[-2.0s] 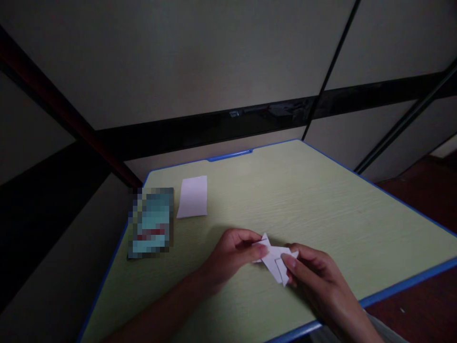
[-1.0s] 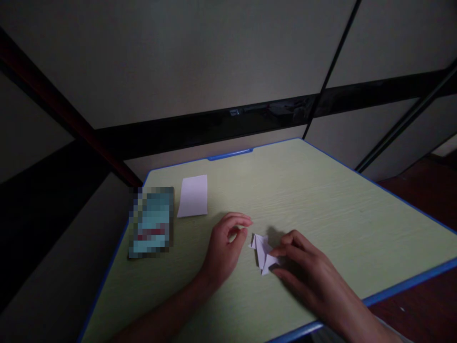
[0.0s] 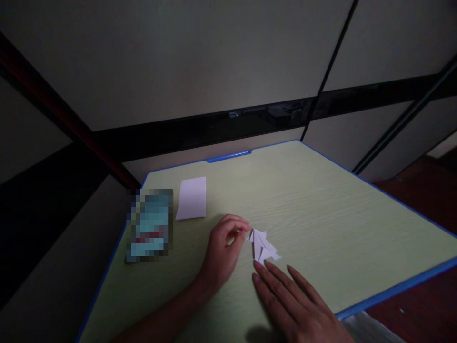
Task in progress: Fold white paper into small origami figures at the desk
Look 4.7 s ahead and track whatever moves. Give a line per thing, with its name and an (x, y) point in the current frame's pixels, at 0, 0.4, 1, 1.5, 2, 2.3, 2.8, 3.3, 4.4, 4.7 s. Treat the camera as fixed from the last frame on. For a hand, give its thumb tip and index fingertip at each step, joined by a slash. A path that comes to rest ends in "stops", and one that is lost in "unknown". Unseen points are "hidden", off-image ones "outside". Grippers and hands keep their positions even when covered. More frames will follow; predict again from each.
small white origami figure: (263, 247) (285, 200) (287, 185) (279, 167) (276, 163) stops
left hand: (243, 231)/(252, 234) (244, 231)/(253, 235) (246, 232)/(254, 238) (247, 234)/(255, 240) (243, 231)/(251, 236) (214, 214)/(222, 215) (197, 214)/(198, 210) (196, 216)/(196, 213) (201, 215)/(210, 206) (200, 214)/(210, 204)
right hand: outside/(250, 285) (275, 243)/(271, 217) (281, 219)/(282, 197) (277, 188)/(276, 178) (278, 191)/(276, 183) (270, 247)/(260, 225) (265, 258)/(257, 236) stops

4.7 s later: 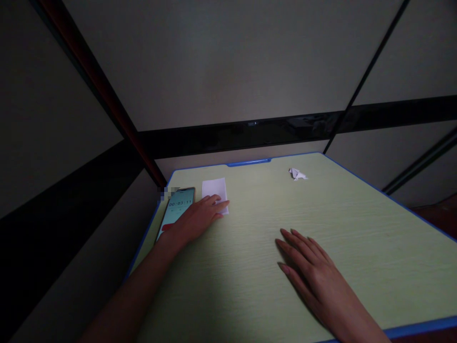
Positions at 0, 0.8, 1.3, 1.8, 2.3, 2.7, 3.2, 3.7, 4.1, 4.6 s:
white paper sheet: (215, 193) (215, 193) (217, 194) (265, 234) (268, 242) (267, 242) (266, 241) (265, 240) (276, 275) (270, 293)
white paper sheet: hidden hidden hidden (262, 232) (261, 238) (261, 239) (261, 239) (260, 238) (269, 276) (266, 287)
left hand: (221, 213)/(231, 205) (218, 206)/(219, 211) (219, 206)/(220, 210) (276, 288)/(276, 291) (295, 332)/(277, 304) (300, 334)/(278, 310) outside/(272, 313) (297, 318)/(272, 305) (286, 263)/(273, 271) (292, 273)/(268, 271)
right hand: (282, 265)/(274, 243) (284, 264)/(275, 243) (286, 265)/(275, 245) (276, 284)/(294, 297) (285, 304)/(289, 309) (285, 310)/(291, 313) (283, 310)/(286, 318) (290, 293)/(289, 310) (279, 286)/(286, 284) (269, 286)/(289, 291)

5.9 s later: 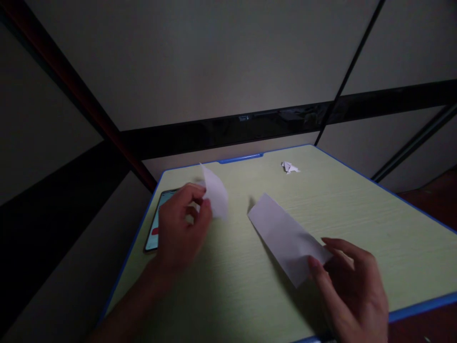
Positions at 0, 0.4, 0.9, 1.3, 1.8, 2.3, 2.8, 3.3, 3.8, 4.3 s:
white paper sheet: (286, 238) (269, 231) (268, 233) (279, 231) (268, 248) (288, 270) (289, 271) (288, 271) (286, 271) (284, 267)
white paper sheet: (214, 192) (199, 192) (209, 194) stops
left hand: (207, 203)/(209, 207) (209, 210)/(214, 214) (217, 216)/(221, 219) (243, 211)/(247, 221) (254, 226)/(246, 236) (278, 249)/(276, 264) (281, 257)/(280, 271) (278, 254)/(275, 271) (276, 253)/(271, 273) (272, 249)/(264, 269)
right hand: (311, 262)/(318, 249) (291, 260)/(280, 252) (289, 263)/(277, 251) (305, 272)/(293, 255) (305, 278)/(298, 278) (298, 250)/(299, 259) (301, 255)/(303, 263) (301, 256)/(303, 264) (299, 255)/(303, 264) (301, 253)/(306, 266)

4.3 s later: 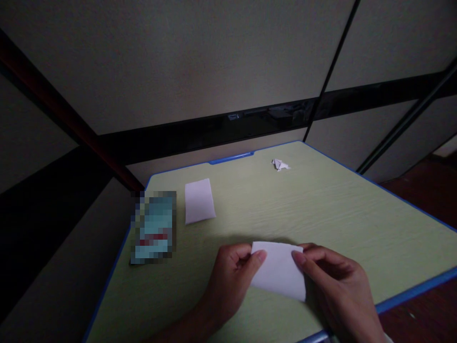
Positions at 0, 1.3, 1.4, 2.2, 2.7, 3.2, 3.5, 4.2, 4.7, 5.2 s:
white paper sheet: (278, 270) (278, 268) (278, 269) (285, 301) (280, 282) (276, 267) (276, 272) (272, 266) (271, 264) (264, 253)
left hand: (265, 251)/(258, 273) (266, 251)/(259, 273) (267, 252)/(258, 274) (269, 289)/(252, 297) (268, 261)/(252, 285) (263, 252)/(248, 279) (263, 253)/(245, 280) (261, 250)/(245, 279) (258, 247)/(242, 276) (252, 239)/(241, 268)
right hand: (294, 254)/(299, 267) (295, 252)/(300, 268) (295, 253)/(301, 268) (284, 263)/(302, 250) (280, 255)/(292, 240) (294, 249)/(314, 234) (296, 247)/(309, 234) (286, 254)/(286, 270) (282, 251)/(286, 274) (279, 252)/(279, 277)

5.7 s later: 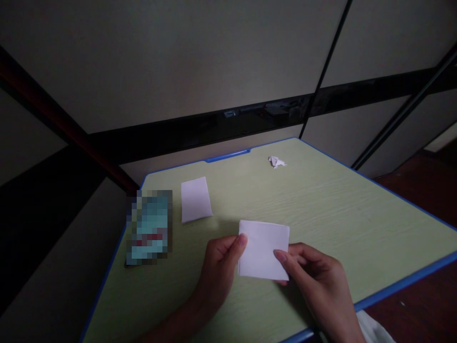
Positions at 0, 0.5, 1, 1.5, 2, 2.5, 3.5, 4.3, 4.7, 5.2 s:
white paper sheet: (264, 250) (269, 243) (269, 244) (281, 263) (284, 271) (282, 269) (277, 270) (275, 262) (268, 273) (266, 266)
left hand: (246, 234)/(240, 263) (260, 248)/(264, 258) (260, 249)/(263, 263) (270, 267)/(270, 283) (271, 274)/(270, 291) (271, 272)/(272, 284) (271, 269)/(272, 280) (264, 260)/(256, 276) (263, 255)/(258, 274) (258, 249)/(250, 272)
right hand: (274, 253)/(273, 262) (279, 248)/(277, 258) (282, 247)/(281, 254) (286, 242)/(281, 239) (277, 243)/(281, 244) (273, 244)/(281, 252) (271, 244)/(278, 252) (276, 238)/(300, 232) (269, 245)/(295, 228) (286, 236)/(299, 225)

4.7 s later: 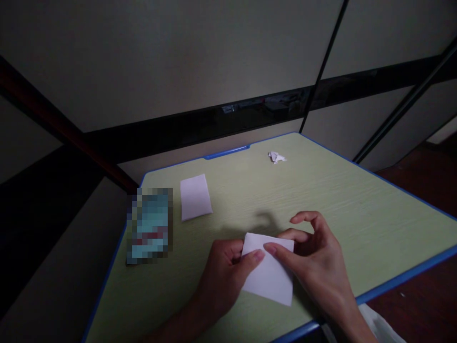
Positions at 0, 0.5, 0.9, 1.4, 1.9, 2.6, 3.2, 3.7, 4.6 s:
white paper sheet: (268, 269) (266, 262) (269, 265) (262, 255) (254, 247) (278, 305) (299, 305) (281, 280) (249, 274)
left hand: (263, 251)/(259, 270) (258, 245)/(250, 269) (261, 249)/(255, 272) (256, 242)/(255, 261) (248, 230)/(248, 247) (273, 268)/(277, 276) (267, 276)/(266, 290) (261, 249)/(258, 260) (240, 230)/(230, 242)
right hand: (269, 241)/(295, 223) (286, 231)/(300, 220) (281, 235)/(284, 260) (274, 260)/(271, 273) (271, 258)/(278, 286) (284, 253)/(293, 275) (298, 245)/(311, 266) (291, 244)/(295, 262) (293, 266)/(281, 261)

